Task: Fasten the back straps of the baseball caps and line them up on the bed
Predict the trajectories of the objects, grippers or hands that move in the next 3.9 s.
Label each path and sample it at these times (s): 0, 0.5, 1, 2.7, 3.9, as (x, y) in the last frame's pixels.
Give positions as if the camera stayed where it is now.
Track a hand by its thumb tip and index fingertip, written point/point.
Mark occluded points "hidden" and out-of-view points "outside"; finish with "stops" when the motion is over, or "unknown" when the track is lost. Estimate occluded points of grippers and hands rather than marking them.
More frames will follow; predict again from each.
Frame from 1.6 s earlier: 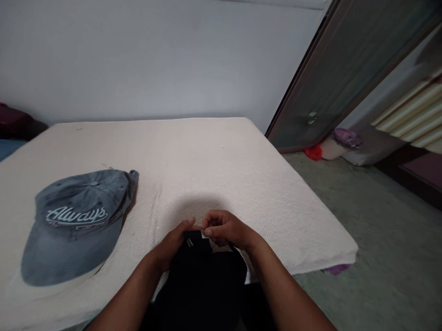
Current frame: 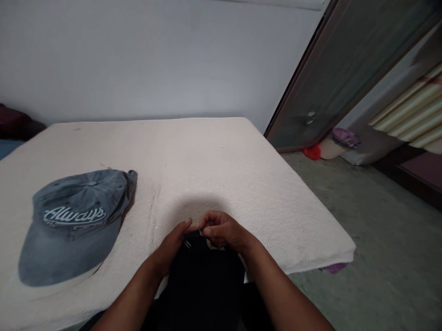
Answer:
navy baseball cap: (205, 279) (205, 282) (201, 275) (200, 184) (256, 154)
left hand: (194, 219)/(205, 236) (206, 234)/(214, 240) (192, 224)/(196, 231) (172, 199)/(181, 194) (125, 217)/(125, 217)
right hand: (204, 231)/(203, 228) (200, 235)/(203, 232) (205, 224)/(202, 226) (240, 193)/(236, 191) (243, 199)/(242, 197)

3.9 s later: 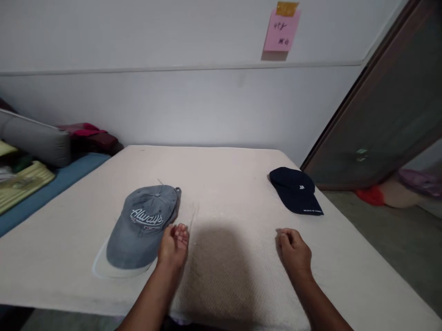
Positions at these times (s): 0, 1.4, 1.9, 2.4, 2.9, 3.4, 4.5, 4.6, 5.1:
grey denim "Always" cap: (145, 222) (164, 216) (225, 249) (240, 290) (246, 295) (248, 300) (249, 311) stops
left hand: (175, 226)/(176, 226) (139, 218)/(143, 213) (206, 246)/(209, 233) (225, 249)/(232, 251) (238, 246)/(247, 251) (239, 258)/(245, 243) (246, 244)/(245, 251) stops
right hand: (282, 235)/(280, 232) (279, 233)/(278, 231) (258, 229)/(234, 226) (266, 274)/(255, 258) (287, 257)/(271, 245) (274, 250)/(270, 243) (267, 243)/(267, 250) (266, 245)/(265, 249) (261, 251)/(258, 254)

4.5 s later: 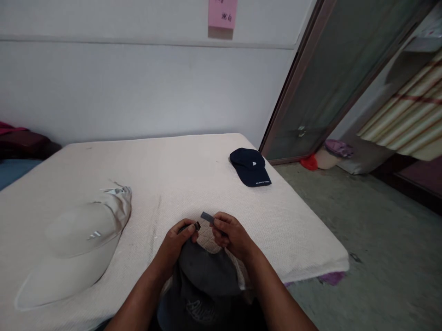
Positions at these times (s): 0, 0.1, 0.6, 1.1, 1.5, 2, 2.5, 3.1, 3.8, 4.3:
left hand: (196, 225)/(196, 232) (196, 226)/(197, 230) (195, 226)/(196, 230) (196, 228)/(196, 234) (198, 230)/(196, 238) (197, 230)/(196, 239) (198, 230)/(196, 243) (203, 234)/(200, 248) (204, 236)/(203, 245) (206, 237)/(201, 247)
right hand: (215, 219)/(216, 225) (213, 222)/(214, 225) (209, 228)/(209, 231) (208, 226)/(208, 232) (211, 224)/(212, 230) (209, 229)/(211, 234) (207, 231)/(210, 233) (208, 235)/(203, 227) (207, 238)/(202, 233) (211, 228)/(211, 226)

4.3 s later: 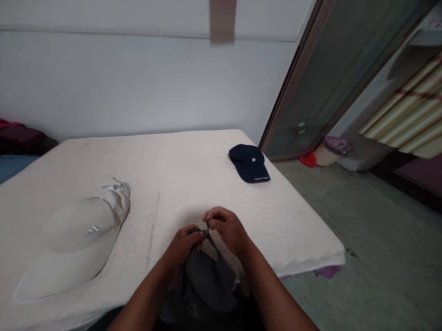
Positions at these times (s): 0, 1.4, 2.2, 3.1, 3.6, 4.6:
left hand: (205, 232)/(199, 242) (205, 232)/(206, 237) stops
right hand: (209, 223)/(209, 221) (207, 228)/(208, 227) (210, 232)/(208, 232) stops

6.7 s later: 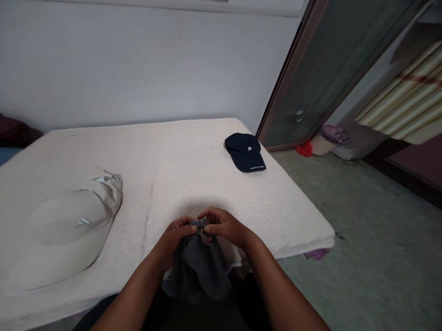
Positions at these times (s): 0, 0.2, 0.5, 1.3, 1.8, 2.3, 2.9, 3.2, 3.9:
grey denim "Always" cap: (197, 268) (198, 267) (201, 267) (203, 266) (204, 263) (208, 268) (208, 255) (178, 228) (166, 216)
left hand: (199, 226)/(199, 224) (199, 223)/(200, 223) (201, 232)/(203, 229) (197, 222)/(192, 227) (189, 219)/(185, 227) (203, 233)/(205, 232) (189, 232)/(195, 221) (146, 204)/(154, 198) (120, 207)/(123, 191)
right hand: (205, 229)/(200, 220) (206, 228)/(201, 218) (207, 224)/(203, 217) (208, 217)/(207, 213) (212, 217)/(214, 212) (218, 206)/(217, 203) (220, 198)/(217, 196) (209, 210)/(204, 213) (208, 212)/(206, 209)

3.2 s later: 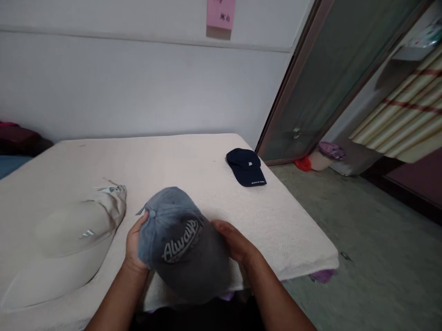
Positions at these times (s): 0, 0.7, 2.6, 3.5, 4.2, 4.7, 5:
grey denim "Always" cap: (181, 242) (170, 229) (208, 168) stops
beige baseball cap: (70, 243) (70, 243) (70, 243) (76, 239) (85, 238) (142, 230) (168, 254)
left hand: (152, 217)/(160, 210) (125, 218)/(129, 202) (122, 235)/(119, 234) (50, 236)/(28, 230) (49, 239)/(40, 245) (104, 242)/(113, 222) (126, 276)/(138, 254)

